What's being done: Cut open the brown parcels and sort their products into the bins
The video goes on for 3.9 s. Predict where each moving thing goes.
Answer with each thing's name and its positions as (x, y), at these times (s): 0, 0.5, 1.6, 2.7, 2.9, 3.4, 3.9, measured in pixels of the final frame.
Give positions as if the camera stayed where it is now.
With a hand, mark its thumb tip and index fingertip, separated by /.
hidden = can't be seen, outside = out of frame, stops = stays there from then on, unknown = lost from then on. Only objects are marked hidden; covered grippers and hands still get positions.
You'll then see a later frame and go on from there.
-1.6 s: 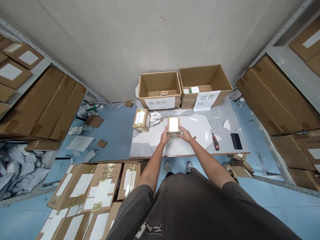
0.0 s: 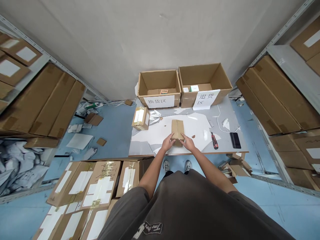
left hand: (175, 140)/(174, 132) (173, 127)/(170, 123) (172, 129)/(171, 125) (182, 134)/(181, 126) (187, 133)/(186, 125) (181, 137)/(178, 129) (179, 139)/(177, 130)
right hand: (181, 141)/(180, 133) (180, 126)/(182, 120) (182, 126)/(180, 122) (192, 135)/(192, 128) (205, 138)/(206, 131) (212, 143)/(213, 140) (210, 138)/(212, 137)

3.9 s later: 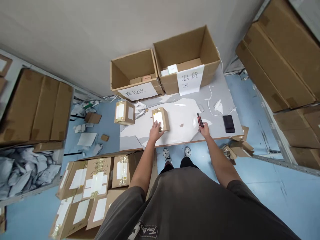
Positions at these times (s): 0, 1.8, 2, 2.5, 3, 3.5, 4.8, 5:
red and black utility knife: (201, 122) (162, 114) (159, 114) (156, 116) (156, 117) (153, 117) (155, 121) (157, 123)
left hand: (163, 131)/(160, 122) (161, 134)/(159, 123) (163, 134)/(160, 123) (161, 134)/(159, 124) (160, 129)/(155, 116) (160, 130)/(155, 116) unknown
right hand: (198, 125)/(201, 124) (163, 118)/(165, 115) (160, 118)/(162, 116) (159, 120)/(160, 116) (159, 119)/(159, 114) (157, 120)/(157, 115) (159, 128)/(159, 121) (160, 129)/(160, 121)

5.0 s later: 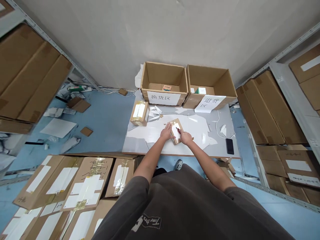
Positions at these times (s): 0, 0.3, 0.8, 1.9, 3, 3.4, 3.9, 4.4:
red and black utility knife: (179, 131) (179, 132) (181, 136) hidden (194, 142) (197, 135) (195, 134) (192, 135)
right hand: (179, 137)/(179, 130) (181, 138)/(180, 132) (184, 144)/(182, 137) unknown

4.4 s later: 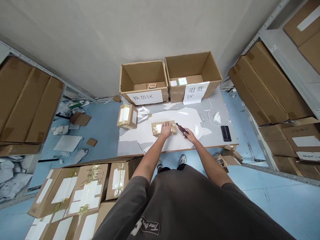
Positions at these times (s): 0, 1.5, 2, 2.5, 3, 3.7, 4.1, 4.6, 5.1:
red and black utility knife: (182, 129) (182, 130) (183, 135) (186, 136) (188, 127) (183, 127) (183, 127) (182, 130) (182, 132)
left hand: (170, 133)/(171, 125) (168, 134)/(171, 127) (168, 135)/(170, 127) (168, 135)/(170, 126) (167, 130)/(168, 124) (166, 128)/(168, 124) stops
right hand: (182, 132)/(182, 129) (183, 132)/(181, 130) (183, 137)/(182, 134) (184, 137)/(184, 135) (188, 129)/(189, 125) (182, 128)/(184, 125) (182, 129)/(184, 125) (183, 129)/(182, 127) (180, 134)/(180, 131)

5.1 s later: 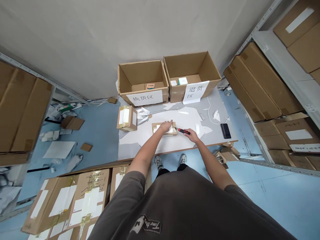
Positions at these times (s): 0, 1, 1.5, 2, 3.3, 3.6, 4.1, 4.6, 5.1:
red and black utility knife: (184, 131) (183, 129) (184, 128) (187, 123) (188, 121) (188, 122) (188, 125) (186, 125) (184, 128)
left hand: (166, 128)/(172, 121) (168, 129)/(173, 123) (167, 129)/(172, 124) (166, 128)/(165, 122) (169, 135)/(164, 122) (173, 134)/(174, 125) (173, 133)/(173, 128) (170, 134)/(168, 124) (171, 133)/(170, 125)
right hand: (183, 133)/(183, 131) (184, 131)/(183, 128) (186, 130)/(184, 127) (187, 126)/(187, 122) (187, 124)/(188, 121) (188, 124)/(187, 122) (188, 126)/(186, 124) (188, 127)/(185, 125) (186, 129)/(184, 130)

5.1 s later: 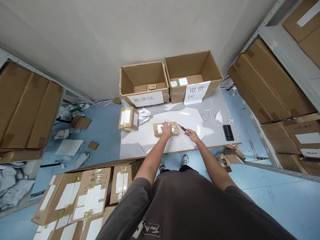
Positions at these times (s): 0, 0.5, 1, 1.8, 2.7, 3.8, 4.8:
red and black utility knife: (183, 129) (184, 129) (184, 127) (186, 131) (186, 131) (194, 123) (184, 132)
right hand: (185, 130)/(184, 131) (185, 129)/(185, 130) (185, 128)/(187, 129) (185, 128)/(186, 132) (185, 129)/(187, 132) (195, 122)/(193, 123) (184, 134)/(183, 131)

